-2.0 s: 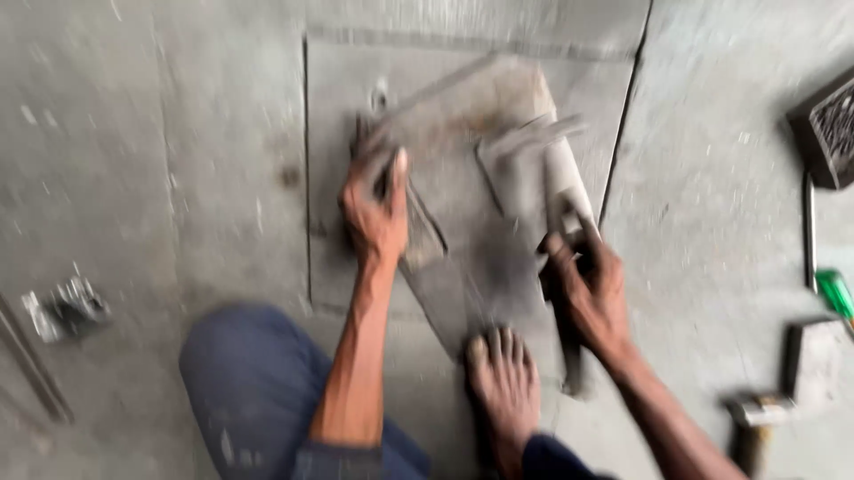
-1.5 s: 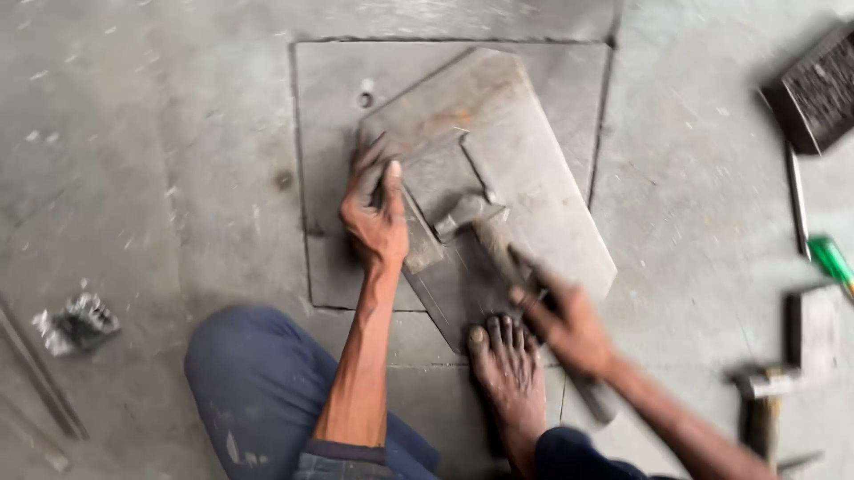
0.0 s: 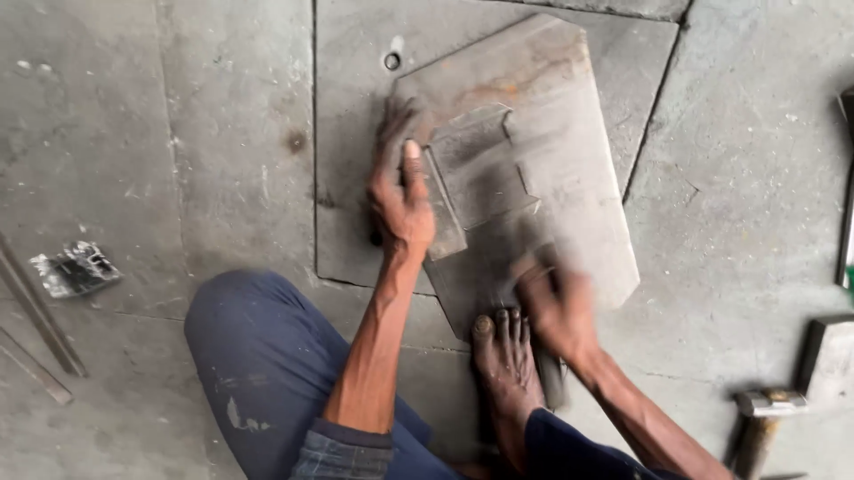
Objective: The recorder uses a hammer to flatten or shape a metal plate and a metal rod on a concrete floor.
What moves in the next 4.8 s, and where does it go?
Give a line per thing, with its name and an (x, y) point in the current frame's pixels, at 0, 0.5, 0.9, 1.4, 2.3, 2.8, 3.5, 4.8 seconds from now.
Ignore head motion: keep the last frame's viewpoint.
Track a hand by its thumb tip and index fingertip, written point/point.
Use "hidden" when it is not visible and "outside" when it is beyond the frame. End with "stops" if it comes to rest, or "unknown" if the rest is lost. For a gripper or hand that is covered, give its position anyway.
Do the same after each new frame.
metal plate with square cutout: (518, 180) (518, 180) (518, 180) (518, 180) (616, 207) (618, 174) (625, 149) (604, 158)
ball-peen hammer with dark handle: (534, 253) (532, 227) (535, 220) (627, 319) (693, 285) (591, 261) (639, 261) (632, 263)
dark rectangular metal block: (438, 207) (443, 191) (448, 178) (391, 181) (287, 186) stops
left hand: (408, 142)/(416, 112) (408, 123)/(415, 88) (414, 105)/(423, 69) (413, 134)/(394, 78) (469, 187)/(516, 65) (454, 173)/(521, 43) (448, 164)/(520, 16) (436, 184)/(508, 28)
right hand: (522, 267)/(531, 237) (529, 243)/(552, 193) (529, 230)/(536, 181) (631, 336)/(609, 317) (631, 317)/(646, 298) (590, 274)/(610, 256) (624, 292)/(631, 266) (605, 317)/(625, 299)

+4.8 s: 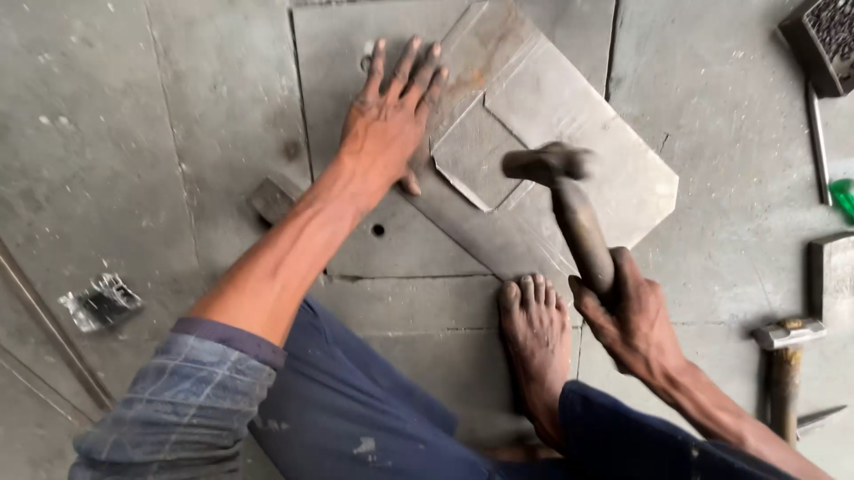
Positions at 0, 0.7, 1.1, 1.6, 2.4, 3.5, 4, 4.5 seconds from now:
metal plate with square cutout: (536, 153) (543, 136) (542, 144) (541, 143) (533, 143) (538, 126) (532, 150) (792, 126)
ball-peen hammer with dark handle: (584, 240) (529, 194) (537, 203) (549, 229) (512, 233) (557, 240) (695, 377) (695, 377)
left hand: (408, 202)/(441, 68) (411, 200)/(431, 76) (412, 200)/(435, 72) (408, 196)/(432, 78) (404, 197)/(430, 76) (403, 174)/(430, 54) (423, 96)/(384, 78) (288, 153)/(182, 114)
right hand: (574, 295)/(591, 278) (551, 231)/(554, 180) (557, 249)/(553, 211) (567, 263)/(565, 217) (548, 254)/(540, 213) (582, 283)/(582, 250) (689, 309)/(709, 295) (841, 231)/outside

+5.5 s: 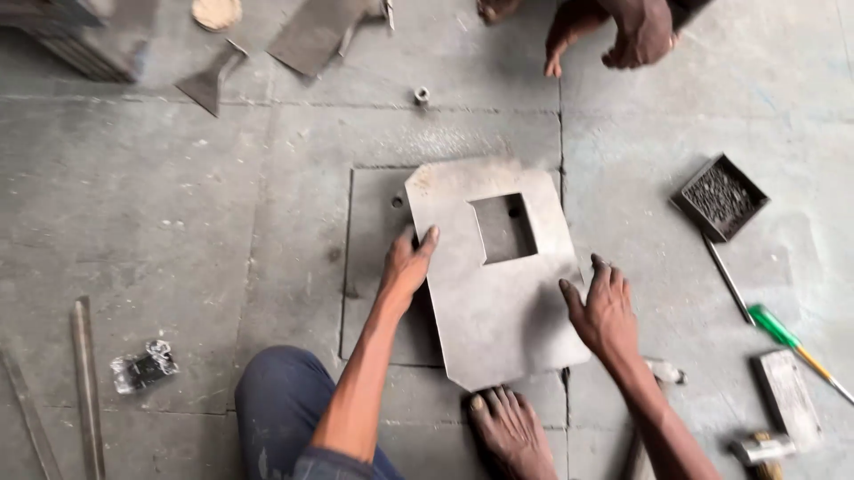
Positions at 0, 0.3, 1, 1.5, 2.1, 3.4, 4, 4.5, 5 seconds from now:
metal plate with square cutout: (499, 273) (489, 288) (491, 278) (499, 289) (503, 277) (499, 284) (500, 268) (497, 257) (490, 288)
ball-peen hammer with dark handle: (643, 427) (643, 427) (643, 427) (665, 419) (539, 287) (531, 273) (531, 294) (579, 287) (554, 286)
left hand: (434, 228)/(426, 235) (434, 235)/(427, 240) (433, 229)/(425, 228) (446, 240)/(436, 240) (442, 238)/(435, 238) (444, 235)/(414, 230) (439, 224)/(408, 222) (442, 219)/(412, 218) (435, 227)/(404, 221)
right hand: (555, 289)/(587, 261) (555, 304)/(556, 307) (615, 294)/(619, 291) (653, 446)/(674, 440) (541, 319)/(554, 279) (538, 290)/(540, 254) (545, 318)/(551, 282) (557, 336)/(568, 314) (548, 303)/(565, 269)

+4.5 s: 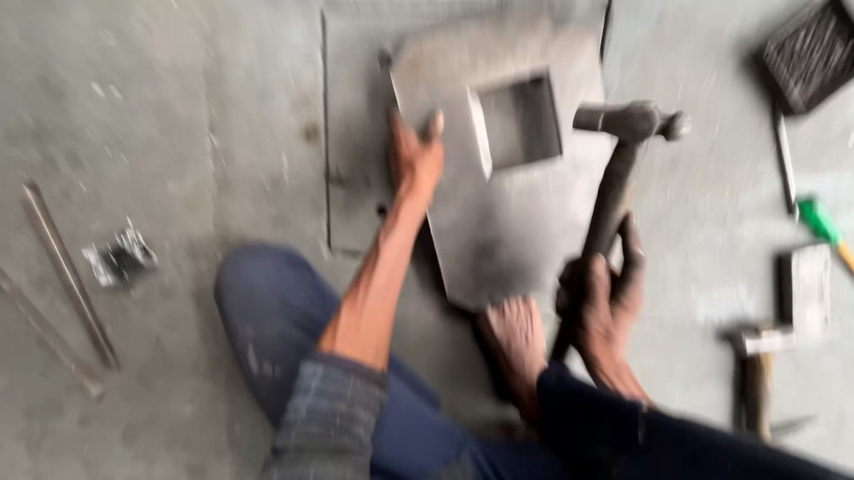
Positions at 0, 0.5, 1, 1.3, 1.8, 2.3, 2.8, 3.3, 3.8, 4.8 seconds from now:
metal plate with square cutout: (504, 167) (495, 203) (500, 163) (502, 167) (502, 165) (503, 189) (497, 184) (496, 187) outside (431, 130)
ball-peen hammer with dark handle: (607, 213) (578, 215) (517, 185) (523, 198) (591, 204) (569, 236) (511, 206) (500, 235) (643, 376) (643, 376)
dark rectangular metal block: hidden hidden hidden hidden hidden hidden hidden hidden (428, 212) (533, 326)
left hand: (439, 118)/(401, 115) (430, 129)/(392, 120) (437, 130)/(397, 121) (439, 129)/(394, 121) (439, 120)/(400, 115) (435, 129)/(398, 122) (433, 141)/(401, 135) (426, 156)/(389, 154) (342, 65)/outside (450, 166)/(421, 166)
right hand: (570, 265)/(585, 239) (565, 230)/(592, 188) (559, 216)/(581, 173) (569, 223)/(585, 178) (570, 236)/(587, 198) (576, 234)/(583, 192) (546, 212)/(553, 170) (535, 238)/(535, 200) (518, 359)/(513, 319) (566, 300)/(567, 288)

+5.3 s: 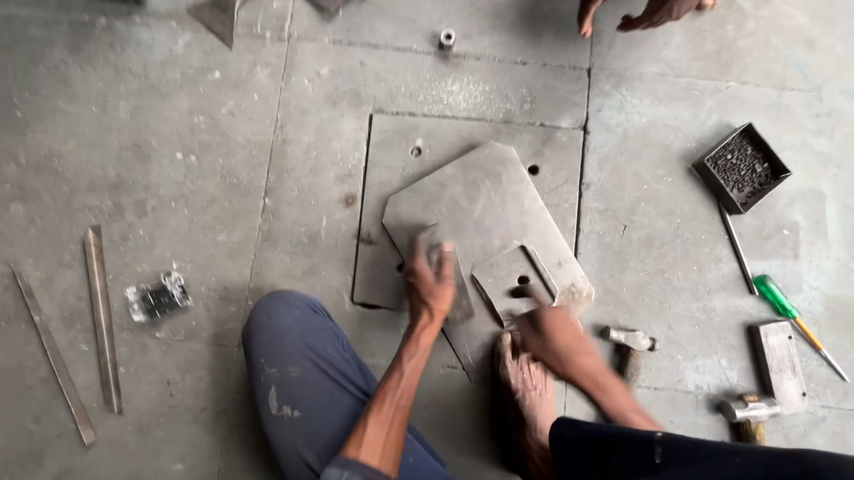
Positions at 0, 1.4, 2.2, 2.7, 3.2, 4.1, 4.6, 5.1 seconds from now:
ball-peen hammer with dark handle: (627, 373) (574, 273) (552, 249) (548, 225) (554, 261) (585, 286) (572, 289) (569, 299)
dark rectangular metal block: (447, 277) (494, 227) (485, 218) (477, 226) (477, 242) (476, 258) stops
left hand: (440, 240)/(434, 230) (444, 243)/(430, 225) (436, 232)/(426, 217) (430, 243)/(422, 229) (437, 242)/(440, 237) (440, 252)/(437, 247) stops
right hand: (521, 314)/(518, 297) (559, 300)/(557, 280) (544, 291)/(534, 271) (538, 266)/(527, 248) (551, 300)/(539, 282) (576, 318)/(569, 296) (565, 326)/(553, 308) (565, 334)/(552, 314)

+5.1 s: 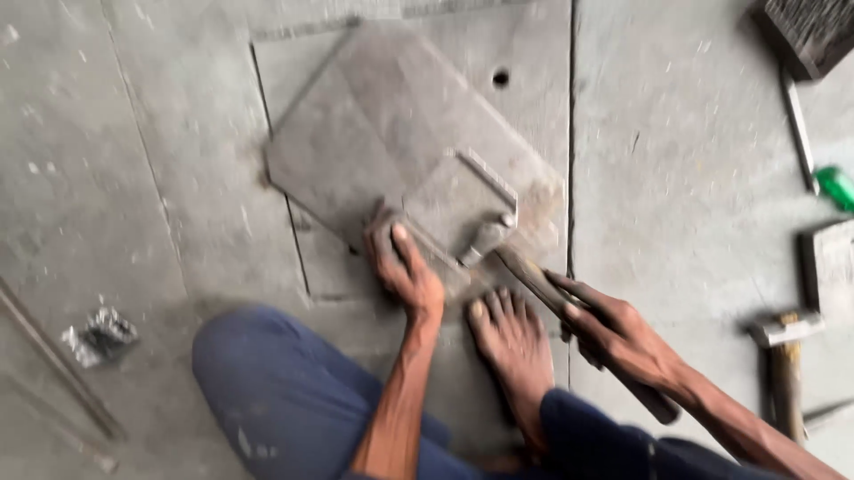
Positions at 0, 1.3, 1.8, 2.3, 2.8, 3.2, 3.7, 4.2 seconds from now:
metal plate with square cutout: (414, 160) (443, 124) (432, 113) (429, 110) (427, 90) (435, 109) (439, 105) (436, 90)
ball-peen hammer with dark handle: (560, 307) (747, 312) (621, 166) (579, 185) (614, 197) (602, 261) (583, 204) (564, 227)
dark rectangular metal block: (430, 260) (294, 251) stops
left hand: (395, 218)/(398, 207) (476, 183)/(425, 158) (491, 231)/(401, 141) (499, 229)/(402, 146) (491, 224)/(399, 141) (491, 223)/(402, 128) (483, 222)/(400, 118) (479, 217)/(398, 108)
right hand: (564, 306)/(552, 268) (657, 317)/(661, 292) (576, 205)/(587, 189) (571, 192)/(568, 166) (600, 219)/(596, 217) (602, 239)/(604, 233) (565, 227)/(583, 210) (560, 259)/(579, 229)

